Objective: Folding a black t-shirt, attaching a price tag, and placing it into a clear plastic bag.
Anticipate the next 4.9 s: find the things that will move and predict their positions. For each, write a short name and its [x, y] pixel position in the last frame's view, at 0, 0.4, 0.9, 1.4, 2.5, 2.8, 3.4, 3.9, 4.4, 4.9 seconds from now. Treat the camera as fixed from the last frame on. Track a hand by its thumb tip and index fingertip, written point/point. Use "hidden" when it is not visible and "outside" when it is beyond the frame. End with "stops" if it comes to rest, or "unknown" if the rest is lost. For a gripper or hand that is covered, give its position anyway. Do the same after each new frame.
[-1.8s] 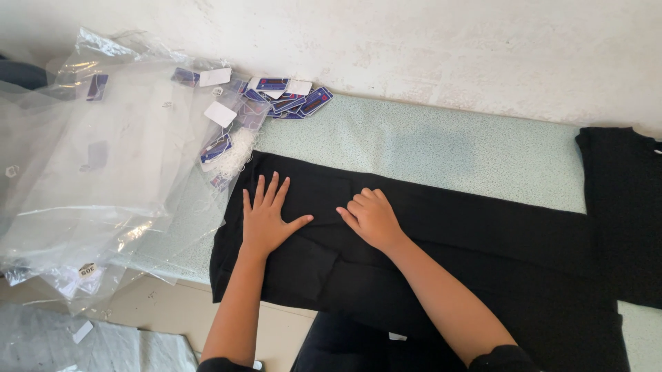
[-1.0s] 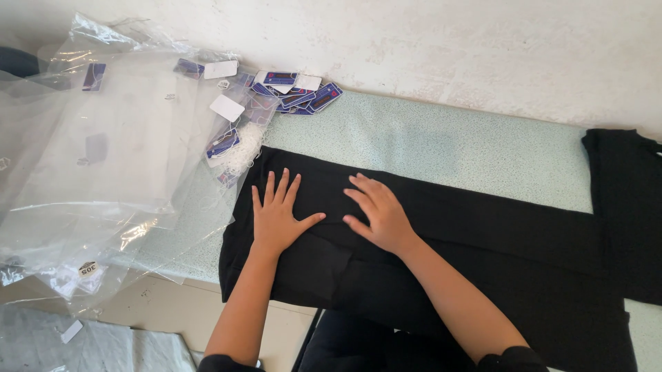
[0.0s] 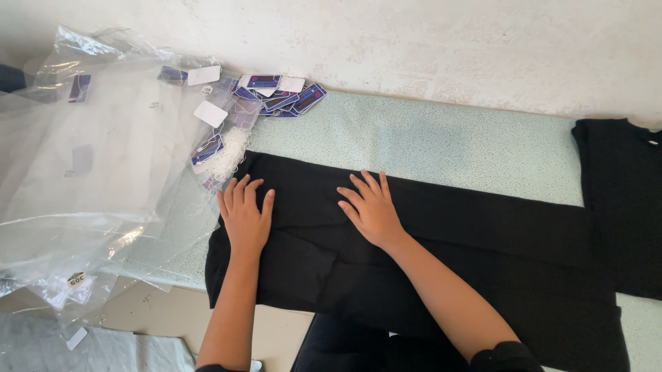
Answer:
black t-shirt: [412, 256] [412, 256] [412, 256] [412, 256] [412, 256] [412, 256] [412, 256] [399, 234] [413, 216] [403, 210]
left hand: [276, 193]/[262, 183] [273, 192]/[264, 183] [297, 207]/[289, 181] [286, 210]/[275, 180] [324, 243]/[312, 210] [324, 243]/[312, 210] [324, 242]/[312, 210] [323, 249]/[300, 221] [299, 255]/[293, 226] [285, 311]/[274, 297]
right hand: [339, 204]/[339, 189] [340, 203]/[338, 192] [326, 227]/[317, 203] [334, 211]/[343, 215] [524, 289]/[552, 264] [516, 280]/[539, 252] [506, 277]/[529, 247] [486, 221]/[491, 191] [517, 182]/[526, 156] [451, 237]/[450, 216]

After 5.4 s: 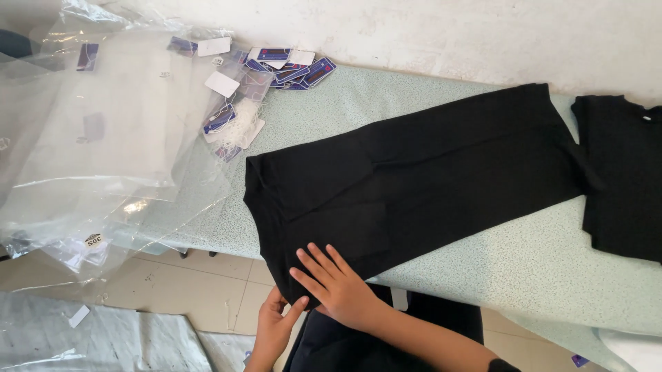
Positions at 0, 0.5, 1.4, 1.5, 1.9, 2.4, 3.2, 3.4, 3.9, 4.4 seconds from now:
black t-shirt: [405, 186] [417, 225] [456, 233] [463, 226] [455, 221] [447, 236] [457, 220] [458, 220] [467, 199] [467, 199]
left hand: [305, 298]/[300, 282] [253, 281]/[253, 254] [341, 266]/[338, 267] [370, 219]/[372, 214] [424, 172]/[408, 162] [390, 215]/[382, 197] [423, 154]/[415, 133] [414, 150]/[409, 131] [449, 235]/[445, 200] [431, 234]/[418, 195]
right hand: [310, 299]/[294, 269] [354, 352]/[323, 339] [479, 310]/[464, 305] [511, 279]/[491, 262] [521, 228]/[512, 218] [500, 244]/[489, 232] [540, 194]/[540, 183] [540, 186]/[542, 174] [460, 224]/[481, 199] [457, 242]/[479, 213]

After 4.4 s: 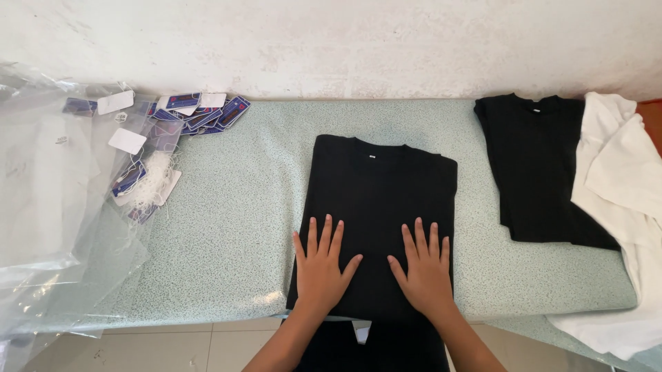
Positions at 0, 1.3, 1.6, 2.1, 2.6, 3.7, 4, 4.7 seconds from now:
blue and white price tag with string: [169, 186] [169, 186] [169, 186] [169, 186] [169, 186] [258, 162] [258, 163] [276, 179]
left hand: [361, 256]/[341, 221] [364, 256]/[334, 220] [379, 200]/[361, 175] [369, 199]/[347, 171] [286, 162]/[286, 149] [264, 173]/[257, 151] [203, 179]/[192, 165] [315, 193]/[317, 186]
right hand: [390, 259]/[405, 225] [418, 253]/[431, 221] [395, 195]/[411, 171] [380, 160]/[399, 138] [352, 166]/[365, 149] [353, 168]/[365, 149] [353, 169]/[365, 149] [315, 202]/[314, 186]

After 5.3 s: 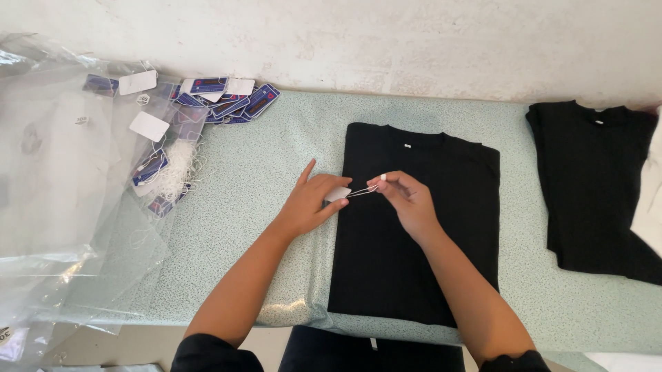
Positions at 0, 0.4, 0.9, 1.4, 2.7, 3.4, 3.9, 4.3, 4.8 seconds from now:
blue and white price tag with string: [337, 194] [354, 205] [425, 217] [403, 213] [401, 211] [405, 212] [413, 215] [414, 218] [442, 218]
left hand: [350, 199]/[351, 182] [359, 216]/[359, 191] [417, 215]/[421, 230] [399, 218]/[387, 219] [406, 233]/[410, 212] [398, 217]/[398, 207] [405, 221]/[408, 208] [412, 241]/[411, 221] [400, 204]/[389, 172]
right hand: [379, 181]/[372, 182] [398, 166]/[390, 166] [441, 150]/[434, 149] [419, 157]/[421, 151] [419, 161]/[415, 160] [443, 155]/[446, 156] [452, 155]/[457, 145] [440, 189]/[445, 169] [472, 289]/[495, 260]

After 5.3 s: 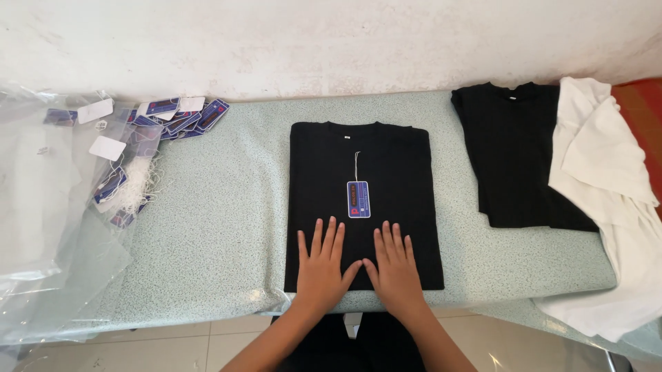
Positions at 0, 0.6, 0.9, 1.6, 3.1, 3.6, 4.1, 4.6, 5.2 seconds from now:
black t-shirt: [362, 205] [378, 189] stops
clear plastic bag: hidden hidden hidden hidden outside [46, 240] [238, 234] [231, 230] [263, 218]
left hand: [363, 261]/[342, 222] [384, 244]/[359, 209] [374, 257]/[353, 221] [342, 283]/[324, 246] [80, 259]/[63, 252] [135, 237]/[142, 232] [338, 297]/[346, 294] [232, 283]/[210, 262] [234, 275]/[213, 249]
right hand: [367, 260]/[379, 228] [392, 237]/[398, 209] [408, 243]/[421, 214] [427, 245]/[447, 220] [432, 246]/[451, 221] [436, 248]/[454, 224] [436, 251]/[452, 226] [314, 307]/[323, 263] [373, 261]/[387, 237]

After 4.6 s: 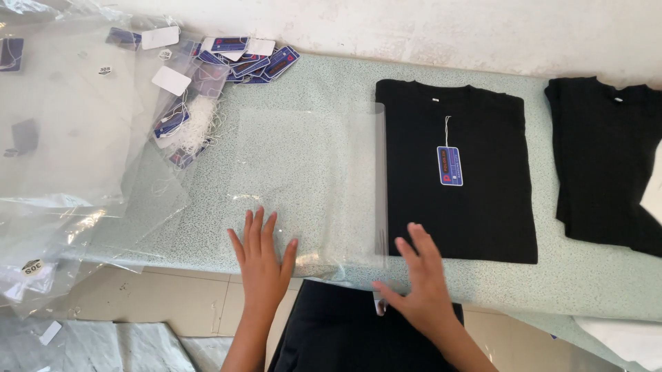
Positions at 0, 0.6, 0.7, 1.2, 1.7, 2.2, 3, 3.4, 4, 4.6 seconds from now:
black t-shirt: [455, 170] [455, 170] [455, 170] [455, 170] [478, 190] [491, 193] [503, 194] [489, 210] [456, 238] [451, 238]
clear plastic bag: [308, 188] [344, 181] [335, 184] [317, 187] [296, 185] [293, 186] [287, 191] [273, 193] [271, 191] [276, 192]
left hand: [296, 241]/[276, 216] [295, 233]/[277, 203] [290, 233]/[272, 202] [269, 229]/[248, 204] [272, 219]/[248, 196] [369, 241]/[361, 219] [376, 245]/[376, 242] [368, 225]/[368, 226] [352, 221]/[349, 226] [378, 226]/[375, 230]
right hand: [377, 281]/[399, 240] [449, 247]/[470, 225] [458, 250]/[465, 234] [451, 244]/[456, 222] [498, 256]/[502, 234] [439, 243]/[443, 222] [531, 188]/[546, 183] [496, 188]/[501, 176] [468, 227]/[449, 210] [434, 222]/[419, 204]

